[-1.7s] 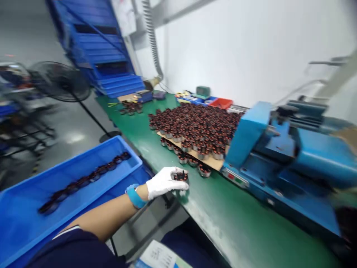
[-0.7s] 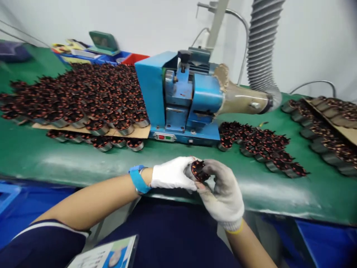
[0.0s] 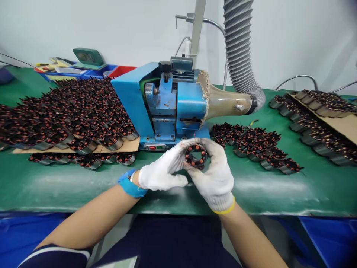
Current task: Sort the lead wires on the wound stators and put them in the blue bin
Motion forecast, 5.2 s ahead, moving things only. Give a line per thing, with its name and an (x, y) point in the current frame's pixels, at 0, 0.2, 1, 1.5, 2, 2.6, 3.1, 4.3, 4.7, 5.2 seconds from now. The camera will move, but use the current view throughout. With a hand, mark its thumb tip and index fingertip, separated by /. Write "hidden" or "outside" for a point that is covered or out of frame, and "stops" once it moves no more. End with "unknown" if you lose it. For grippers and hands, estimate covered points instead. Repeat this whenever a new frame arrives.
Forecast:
copper-wound black stator: (196, 156) (192, 140) (187, 151) (189, 140) (191, 128) (191, 128) (190, 139) (194, 162) (191, 158) (184, 147)
right hand: (189, 164)/(200, 141) (186, 147)/(197, 131) (191, 150)/(187, 138) (184, 144)/(189, 130) (187, 127)/(187, 131) (189, 127)/(187, 130) (189, 138)/(189, 134) (226, 139)/(219, 147) (203, 146)/(198, 144) (190, 128)/(187, 133)

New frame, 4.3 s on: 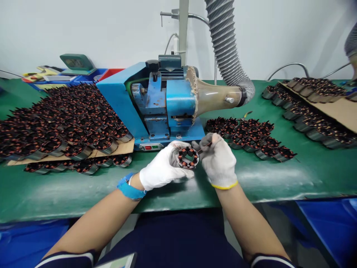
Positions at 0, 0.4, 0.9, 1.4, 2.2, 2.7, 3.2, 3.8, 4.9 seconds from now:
copper-wound black stator: (187, 158) (185, 154) (178, 144) (176, 138) (181, 155) (188, 156) (183, 157) (176, 151) (176, 133)
left hand: (195, 175)/(189, 149) (189, 164)/(181, 144) (184, 152)/(173, 137) (182, 147)/(172, 131) (191, 165)/(183, 143) (188, 173)/(190, 145) (189, 165)/(185, 148) (183, 155)/(174, 142) (185, 139)/(175, 126)
right hand: (217, 133)/(212, 141) (195, 142)/(192, 140) (182, 125)/(180, 130) (181, 120)/(179, 124) (179, 179)/(191, 145) (195, 160)/(192, 149) (196, 151)/(190, 145) (180, 136)/(177, 137) (184, 120)/(181, 122)

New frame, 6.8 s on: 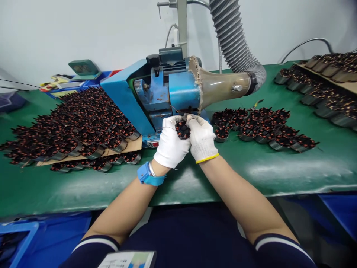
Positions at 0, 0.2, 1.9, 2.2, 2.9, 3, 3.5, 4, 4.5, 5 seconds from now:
copper-wound black stator: (183, 130) (182, 129) outside hidden hidden hidden hidden hidden hidden hidden
copper-wound black stator: hidden hidden hidden hidden (244, 165) (244, 166) (193, 152) (190, 136) (187, 120) (187, 120)
left hand: (189, 131)/(180, 119) (190, 130)/(180, 119) (9, 195)/outside (85, 167)/(64, 153) (212, 172)/(210, 150) (212, 172)/(209, 148) (205, 163)/(198, 136) (197, 147)/(183, 122) (193, 128)/(184, 116) (200, 129)/(182, 114)

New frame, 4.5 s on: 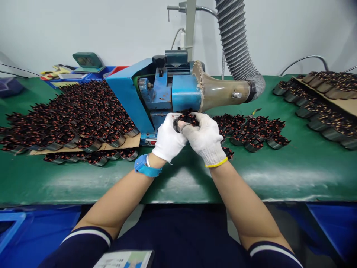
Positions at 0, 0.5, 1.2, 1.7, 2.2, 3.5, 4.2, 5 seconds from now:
copper-wound black stator: (187, 121) (187, 121) (187, 143) (191, 150) (181, 147) (182, 147) (188, 151) (182, 151)
left hand: (192, 130)/(184, 118) (198, 131)/(183, 115) (179, 155)/(192, 133) (203, 164)/(192, 140) (191, 152)/(181, 138) (192, 152)/(182, 137) (193, 165)/(194, 141) (192, 154)/(183, 139)
right hand: (180, 124)/(185, 118) (180, 125)/(185, 116) (180, 157)/(190, 129) (223, 130)/(213, 144) (189, 130)/(186, 129) (193, 128)/(189, 128) (199, 162)/(196, 149) (214, 129)/(209, 127)

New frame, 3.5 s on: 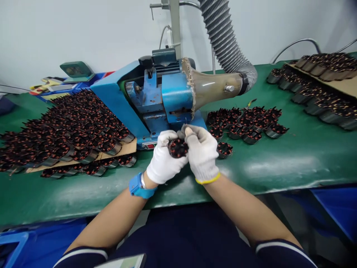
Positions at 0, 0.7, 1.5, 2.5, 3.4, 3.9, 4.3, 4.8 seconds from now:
copper-wound black stator: (178, 148) (184, 151) (179, 151) (178, 130) (182, 149) (182, 149) (180, 146) (175, 132)
left hand: (190, 152)/(177, 138) (191, 165)/(190, 140) (189, 154)/(178, 140) (185, 135)/(176, 120) (198, 158)/(185, 138) (194, 153)/(179, 132) (186, 148)/(177, 131) (182, 136)/(174, 120)
right hand: (187, 127)/(183, 127) (197, 161)/(192, 148) (209, 126)/(203, 124) (178, 112)/(176, 115) (220, 144)/(217, 137) (206, 131)/(201, 128) (187, 131)/(183, 128) (179, 114)/(176, 116)

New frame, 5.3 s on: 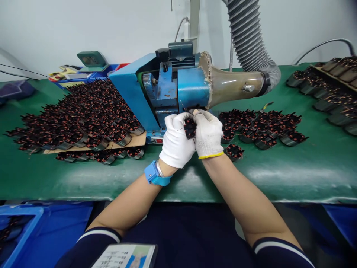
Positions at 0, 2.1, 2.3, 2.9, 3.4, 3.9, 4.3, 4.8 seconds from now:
copper-wound black stator: (234, 153) (234, 153) (234, 153) (211, 150) (193, 119) (193, 116) (195, 139) (189, 144)
left hand: (192, 131)/(188, 114) (88, 161)/(64, 149) (171, 187)/(175, 171) (214, 164)/(206, 137) (200, 128)/(191, 113) (201, 123)/(193, 114) (203, 148)/(194, 120) (184, 163)/(192, 127)
right hand: (193, 111)/(190, 112) (226, 165)/(233, 158) (223, 163)/(245, 147) (206, 156)/(218, 138) (188, 123)/(199, 115) (188, 119)/(199, 114) (187, 142)/(197, 125) (187, 160)/(192, 130)

